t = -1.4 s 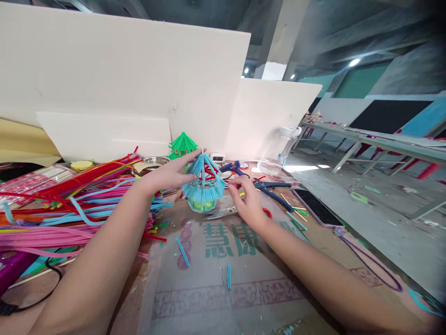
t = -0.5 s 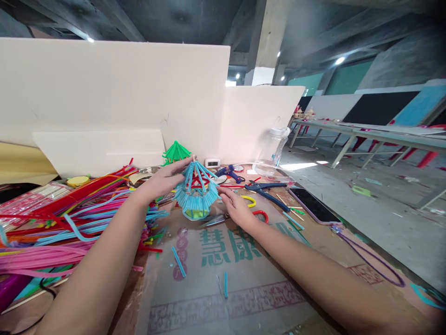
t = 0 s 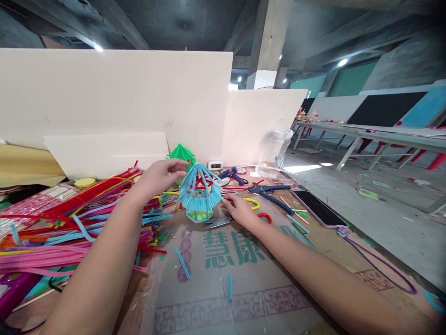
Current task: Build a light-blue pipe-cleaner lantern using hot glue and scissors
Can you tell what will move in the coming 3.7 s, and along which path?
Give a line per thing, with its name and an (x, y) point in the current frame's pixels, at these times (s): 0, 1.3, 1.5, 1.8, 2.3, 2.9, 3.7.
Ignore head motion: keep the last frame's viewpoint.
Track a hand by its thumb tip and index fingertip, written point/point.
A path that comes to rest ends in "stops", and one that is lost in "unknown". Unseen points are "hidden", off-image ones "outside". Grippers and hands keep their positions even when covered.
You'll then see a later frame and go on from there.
left hand: (187, 173)/(188, 168) (190, 171)/(189, 173) (200, 169)/(195, 168) (195, 168)/(193, 170) (195, 168)/(193, 170) (196, 170)/(193, 175) (200, 172)/(199, 161)
right hand: (223, 200)/(220, 201) (221, 201)/(219, 202) (221, 201)/(219, 205) (221, 202)/(220, 205) (221, 202)/(221, 206) (220, 203)/(221, 206) (242, 201)/(238, 201)

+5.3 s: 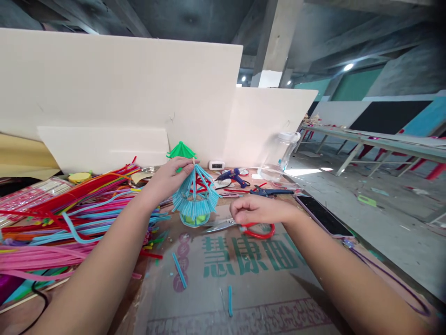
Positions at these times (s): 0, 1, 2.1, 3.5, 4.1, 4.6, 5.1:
light-blue pipe-cleaner lantern: (195, 196) (193, 197) (194, 202) (191, 206) (194, 202) stops
left hand: (195, 165)/(198, 163) (193, 169)/(198, 166) (202, 170)/(201, 165) (206, 172)/(202, 169) (204, 170)/(203, 169) stops
right hand: (232, 218)/(237, 222) (226, 196)/(224, 195) (207, 196)/(206, 194) (201, 203)/(211, 201) (213, 192)/(211, 197) (205, 201)/(202, 196) (209, 194)/(205, 198)

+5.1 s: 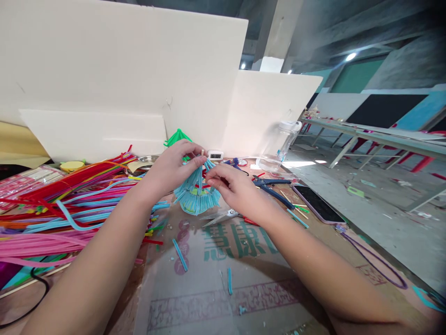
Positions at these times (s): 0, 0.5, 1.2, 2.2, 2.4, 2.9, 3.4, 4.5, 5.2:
left hand: (207, 158)/(206, 159) (205, 157)/(204, 157) (202, 155)/(202, 156) (205, 157)/(204, 158) (203, 156)/(203, 157) (198, 154)/(199, 154) (198, 154)/(198, 155) (222, 175)/(231, 150) (171, 123)/(172, 127)
right hand: (210, 180)/(207, 184) (206, 184)/(206, 183) (208, 177)/(208, 182) (207, 182)/(206, 187) (217, 168)/(215, 175) (245, 148)/(245, 161) (228, 189)/(226, 188) (234, 146)/(219, 149) (258, 152)/(251, 140)

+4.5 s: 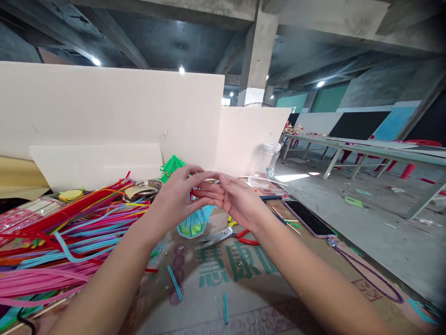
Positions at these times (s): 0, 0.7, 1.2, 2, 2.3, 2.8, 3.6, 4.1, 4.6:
light-blue pipe-cleaner lantern: (193, 216) (193, 216) (193, 216) (193, 216) (193, 216) (193, 216) (182, 214) (185, 212) (188, 212)
short light-blue pipe-cleaner piece: (176, 283) (176, 283) (176, 283) (176, 283) (176, 283) (173, 278) (197, 194) (196, 197) (195, 199)
short light-blue pipe-cleaner piece: (174, 284) (174, 284) (174, 284) (174, 284) (174, 284) (171, 278) (199, 198) (202, 204) hidden
left hand: (210, 198)/(215, 176) (164, 160)/(165, 161) (154, 169)/(156, 159) (160, 173)/(170, 174) (162, 173)/(169, 173) (168, 173)/(175, 169) (187, 173)/(190, 175) (189, 175)/(189, 177) (191, 176)/(191, 181)
right hand: (217, 173)/(205, 176) (241, 174)/(235, 164) (237, 193)/(231, 191) (243, 209)/(237, 212) (232, 216)/(231, 220) (170, 299)/(183, 274) (201, 207)/(204, 205) (201, 212)/(204, 218) (201, 213)/(204, 220)

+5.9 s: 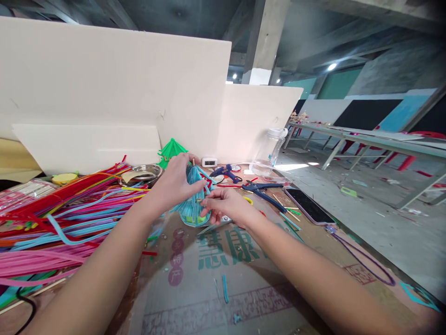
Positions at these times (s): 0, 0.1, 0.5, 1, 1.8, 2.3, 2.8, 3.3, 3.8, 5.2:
short light-blue pipe-cleaner piece: hidden hidden hidden hidden (215, 188) (215, 188) (213, 187) (212, 186) (212, 186) (211, 179)
left hand: (202, 180)/(199, 166) (202, 179)/(199, 166) (197, 178)/(198, 165) (194, 179)/(200, 163) (196, 181)/(201, 163) (194, 183)/(200, 164) (192, 182)/(199, 163) (190, 180)/(197, 161) (191, 179)/(198, 162) (188, 158)/(187, 161)
right hand: (199, 203)/(205, 207) (200, 204)/(205, 207) (199, 201)/(204, 205) (197, 203)/(203, 210) (199, 205)/(204, 211) (199, 206)/(205, 212) (200, 205)/(204, 211) (206, 206)/(210, 212) (206, 206)/(210, 213) (213, 189)/(217, 194)

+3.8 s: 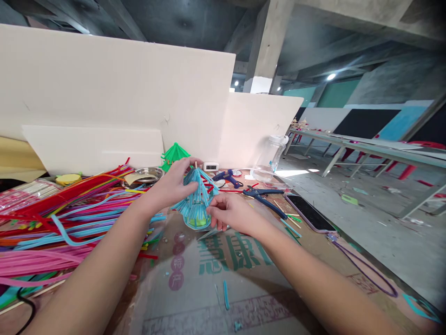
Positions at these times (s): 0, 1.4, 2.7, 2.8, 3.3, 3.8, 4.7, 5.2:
light-blue pipe-cleaner lantern: (196, 199) (190, 199) (192, 203) stops
short light-blue pipe-cleaner piece: (215, 191) (213, 183) (207, 185) (207, 186) (207, 190) (206, 191) stops
left hand: (194, 183)/(202, 166) (192, 163)/(191, 166) (203, 173)/(204, 173) (204, 176)/(205, 178) (205, 181)/(207, 182) (204, 180)/(204, 183) (199, 171)/(197, 169) (201, 173)/(197, 173)
right hand: (208, 210)/(212, 217) (216, 193)/(220, 199) (208, 199)/(211, 205) (207, 200)/(210, 206) (207, 198)/(210, 200) (207, 197)/(212, 200) (205, 202)/(211, 211) (204, 202)/(209, 211)

